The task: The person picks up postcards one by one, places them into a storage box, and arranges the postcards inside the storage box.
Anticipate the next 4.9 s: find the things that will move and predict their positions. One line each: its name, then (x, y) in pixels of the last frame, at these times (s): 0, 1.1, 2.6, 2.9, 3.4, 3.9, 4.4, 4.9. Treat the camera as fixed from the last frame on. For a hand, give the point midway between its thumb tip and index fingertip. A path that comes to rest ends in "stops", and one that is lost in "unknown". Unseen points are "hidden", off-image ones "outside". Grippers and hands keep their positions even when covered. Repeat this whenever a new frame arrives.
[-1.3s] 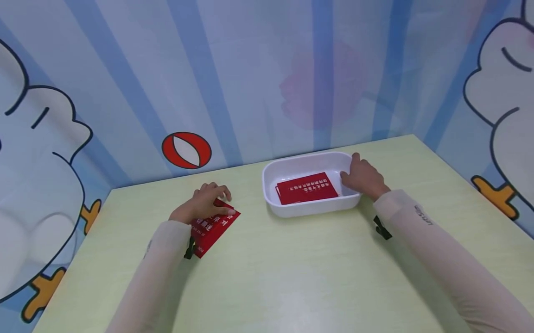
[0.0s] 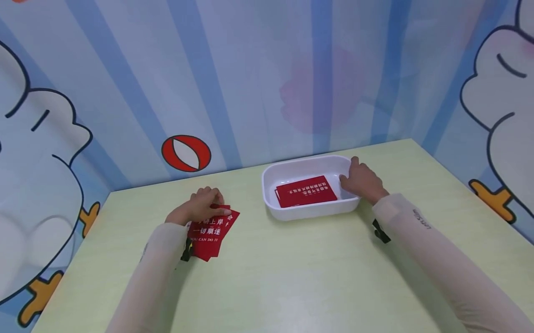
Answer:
red postcard reading YOU CAN DO IT: (208, 232) (219, 227) (240, 209) (245, 205) (264, 196) (279, 186) (292, 180) (298, 178)
left hand: (227, 207) (234, 198) (242, 185) (244, 181) (252, 173) (259, 168) (270, 165) (273, 165)

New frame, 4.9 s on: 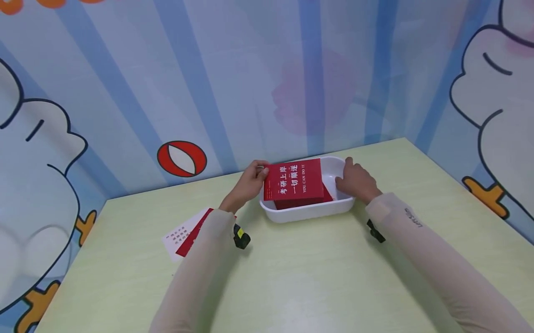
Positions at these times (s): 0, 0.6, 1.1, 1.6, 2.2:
red postcard reading YOU CAN DO IT: (293, 180) (297, 187) (299, 188) (303, 186) (303, 189)
left hand: (268, 167) (272, 171) (275, 173) (276, 177) (277, 180)

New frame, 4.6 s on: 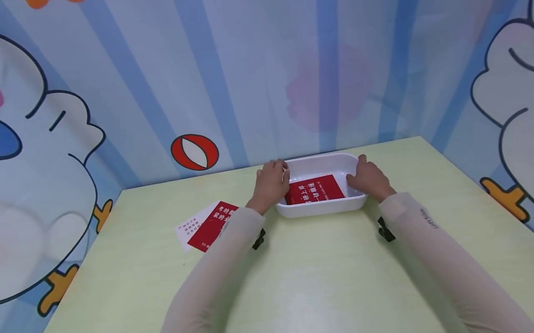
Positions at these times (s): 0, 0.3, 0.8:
left hand: (286, 171) (282, 168) (271, 165)

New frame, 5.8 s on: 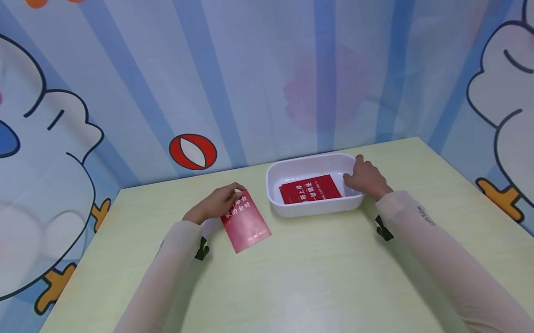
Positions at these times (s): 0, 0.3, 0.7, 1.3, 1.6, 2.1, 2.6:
red postcard reading TO BE NO.1: (244, 221) (246, 222) (249, 218) (264, 204) (266, 199) (280, 190) (294, 183)
left hand: (246, 194) (248, 193) (250, 189) (253, 178) (256, 174) (263, 169) (272, 162)

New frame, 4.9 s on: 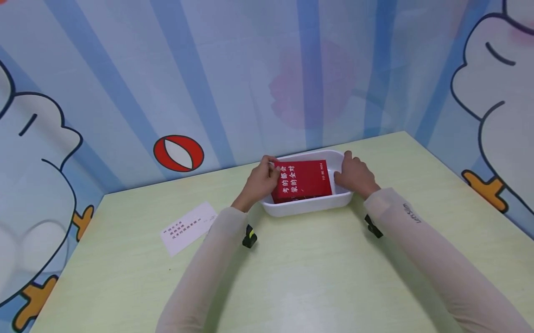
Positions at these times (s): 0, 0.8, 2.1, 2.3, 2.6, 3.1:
left hand: (278, 165) (279, 170) (274, 176) stops

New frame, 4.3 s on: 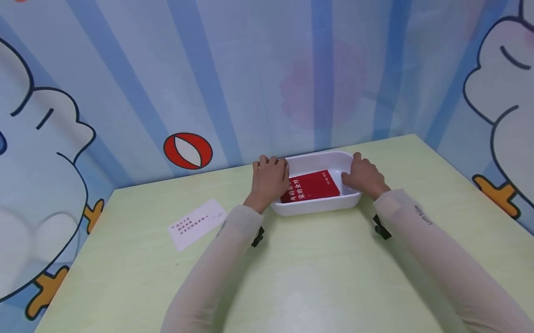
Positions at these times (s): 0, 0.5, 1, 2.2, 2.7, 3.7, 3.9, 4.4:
left hand: (285, 166) (277, 164) (268, 165) (246, 182) (241, 189) (231, 202) stops

